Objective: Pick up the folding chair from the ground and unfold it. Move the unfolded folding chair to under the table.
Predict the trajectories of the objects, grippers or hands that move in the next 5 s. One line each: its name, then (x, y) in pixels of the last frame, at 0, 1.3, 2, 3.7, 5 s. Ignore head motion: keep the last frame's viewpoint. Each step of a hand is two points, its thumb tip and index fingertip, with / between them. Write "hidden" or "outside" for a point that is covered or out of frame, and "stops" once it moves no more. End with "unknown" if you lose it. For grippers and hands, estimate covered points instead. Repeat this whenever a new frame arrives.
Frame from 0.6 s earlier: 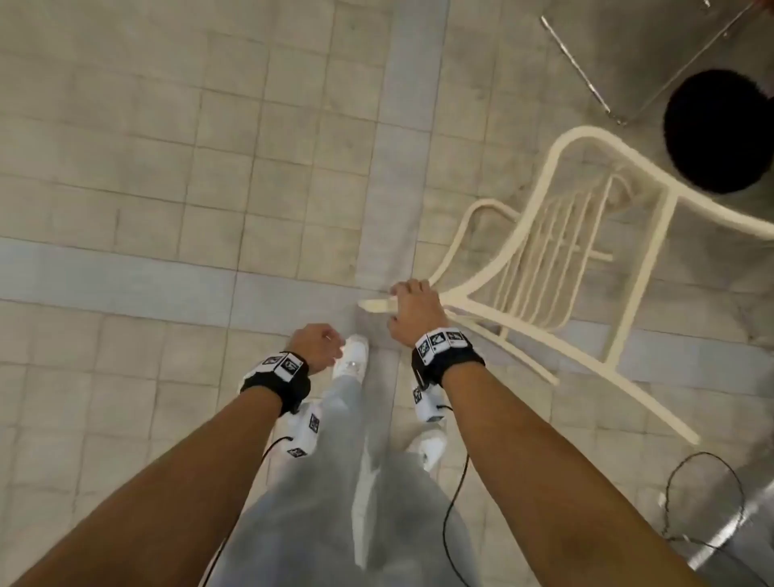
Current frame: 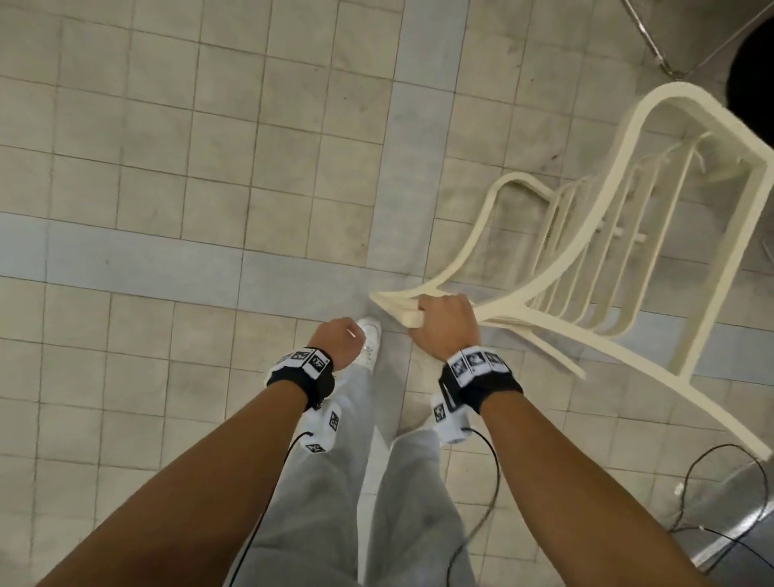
cream slatted chair: (595, 257) (739, 398) outside hidden hidden
left hand: (360, 336)/(362, 341) (432, 355)/(430, 343) (489, 353)/(513, 339) unknown
right hand: (412, 325)/(421, 322) outside/(728, 560) outside/(735, 576) unknown

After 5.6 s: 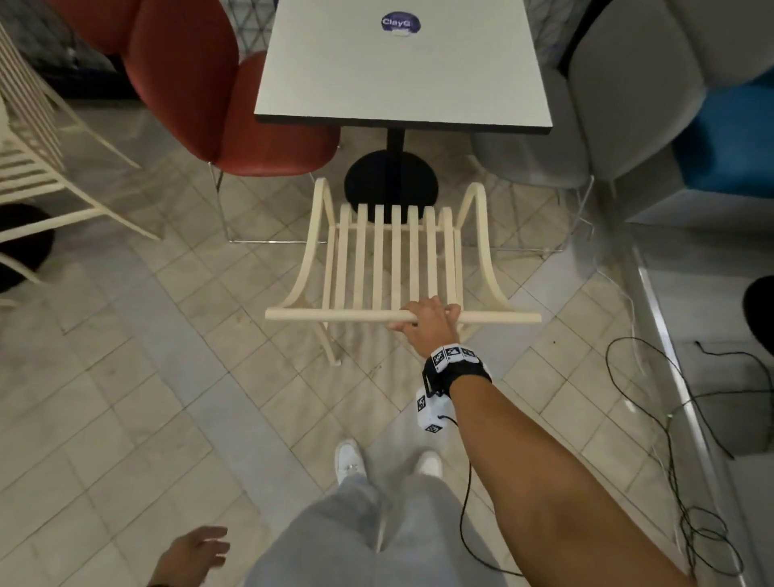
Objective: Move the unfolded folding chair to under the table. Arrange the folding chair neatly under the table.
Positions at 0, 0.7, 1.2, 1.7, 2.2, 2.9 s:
cream slatted chair: (394, 269) (403, 216) (403, 212) (409, 208) (415, 200) (417, 197)
left hand: (217, 542)/(229, 538) (253, 552)/(260, 549) (275, 508)/(285, 504) (350, 261)/(343, 239) (358, 240)/(357, 236) (360, 237)/(356, 229)
right hand: (392, 320)/(400, 318) (398, 260)/(405, 258) (421, 256)/(418, 244) (471, 251)/(474, 245) (475, 242)/(482, 236) (474, 240)/(481, 236)

